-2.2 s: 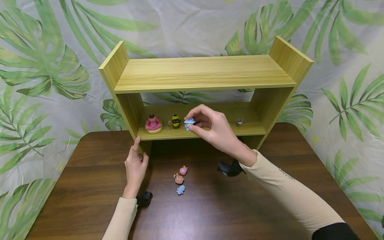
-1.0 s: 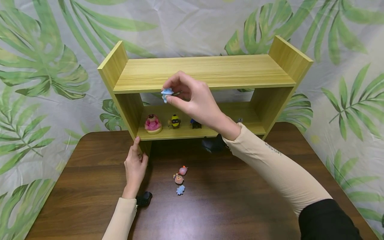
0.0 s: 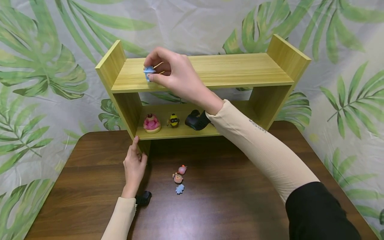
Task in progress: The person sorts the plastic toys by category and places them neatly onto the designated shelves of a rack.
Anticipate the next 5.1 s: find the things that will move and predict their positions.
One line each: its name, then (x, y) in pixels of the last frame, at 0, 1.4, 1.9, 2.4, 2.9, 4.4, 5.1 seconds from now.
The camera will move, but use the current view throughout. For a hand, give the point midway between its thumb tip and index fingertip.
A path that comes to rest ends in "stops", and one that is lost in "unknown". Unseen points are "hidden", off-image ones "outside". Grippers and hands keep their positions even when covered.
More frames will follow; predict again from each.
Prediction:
right hand: (150, 73) (147, 69) (159, 69) (170, 78) (181, 96) (187, 152) (186, 171)

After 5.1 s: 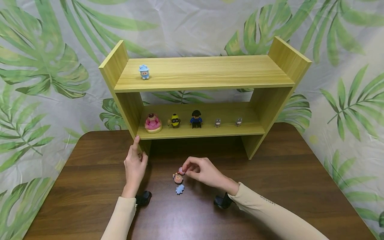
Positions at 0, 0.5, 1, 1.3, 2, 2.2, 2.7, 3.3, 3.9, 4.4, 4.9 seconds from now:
small blue-hatted figurine: (180, 189) (180, 189) (180, 190) (180, 192) (180, 193) (180, 188) (183, 181) (185, 175) (187, 169) (187, 163) (189, 154)
right hand: (187, 171) (184, 183) (181, 188) (182, 191) (179, 193) (181, 188) (184, 181) (186, 174) (188, 169) (187, 163) (190, 155)

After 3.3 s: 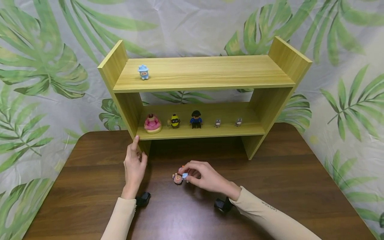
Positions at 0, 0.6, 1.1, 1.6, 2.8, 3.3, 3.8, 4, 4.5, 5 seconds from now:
small blue-hatted figurine: (185, 176) (187, 169) (187, 163) (189, 155) (189, 143) (191, 133) (189, 122) (189, 118) (187, 108) (185, 98)
right hand: (185, 175) (188, 170) (187, 164) (189, 155) (190, 142) (192, 132) (191, 122) (190, 119) (189, 109) (186, 98)

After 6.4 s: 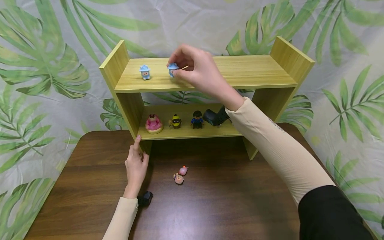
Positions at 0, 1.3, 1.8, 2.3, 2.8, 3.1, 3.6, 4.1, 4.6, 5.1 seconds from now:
right hand: (174, 69) (180, 68) (193, 76) (203, 93) (206, 108) (205, 117) (204, 124) (200, 136) (194, 150) (191, 162)

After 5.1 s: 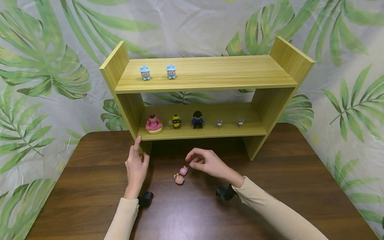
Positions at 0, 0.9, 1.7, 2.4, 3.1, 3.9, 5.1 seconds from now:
pink duck toy: (184, 171) (184, 171) (184, 170) (186, 170) (193, 166) (195, 160) (201, 148)
right hand: (191, 162) (189, 169) (185, 169) (188, 169) (194, 165) (196, 159) (201, 147)

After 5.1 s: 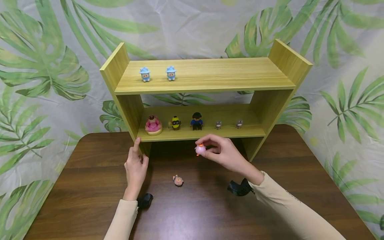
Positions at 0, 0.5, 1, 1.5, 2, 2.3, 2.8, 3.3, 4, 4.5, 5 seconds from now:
pink duck toy: (200, 149) (201, 144) (203, 138) (204, 133) (205, 125) (205, 122) (206, 111) (205, 102) (204, 83) (202, 73) (201, 71)
right hand: (200, 148) (202, 142) (204, 136) (204, 132) (206, 124) (207, 121) (208, 110) (207, 101) (206, 82) (203, 72) (201, 70)

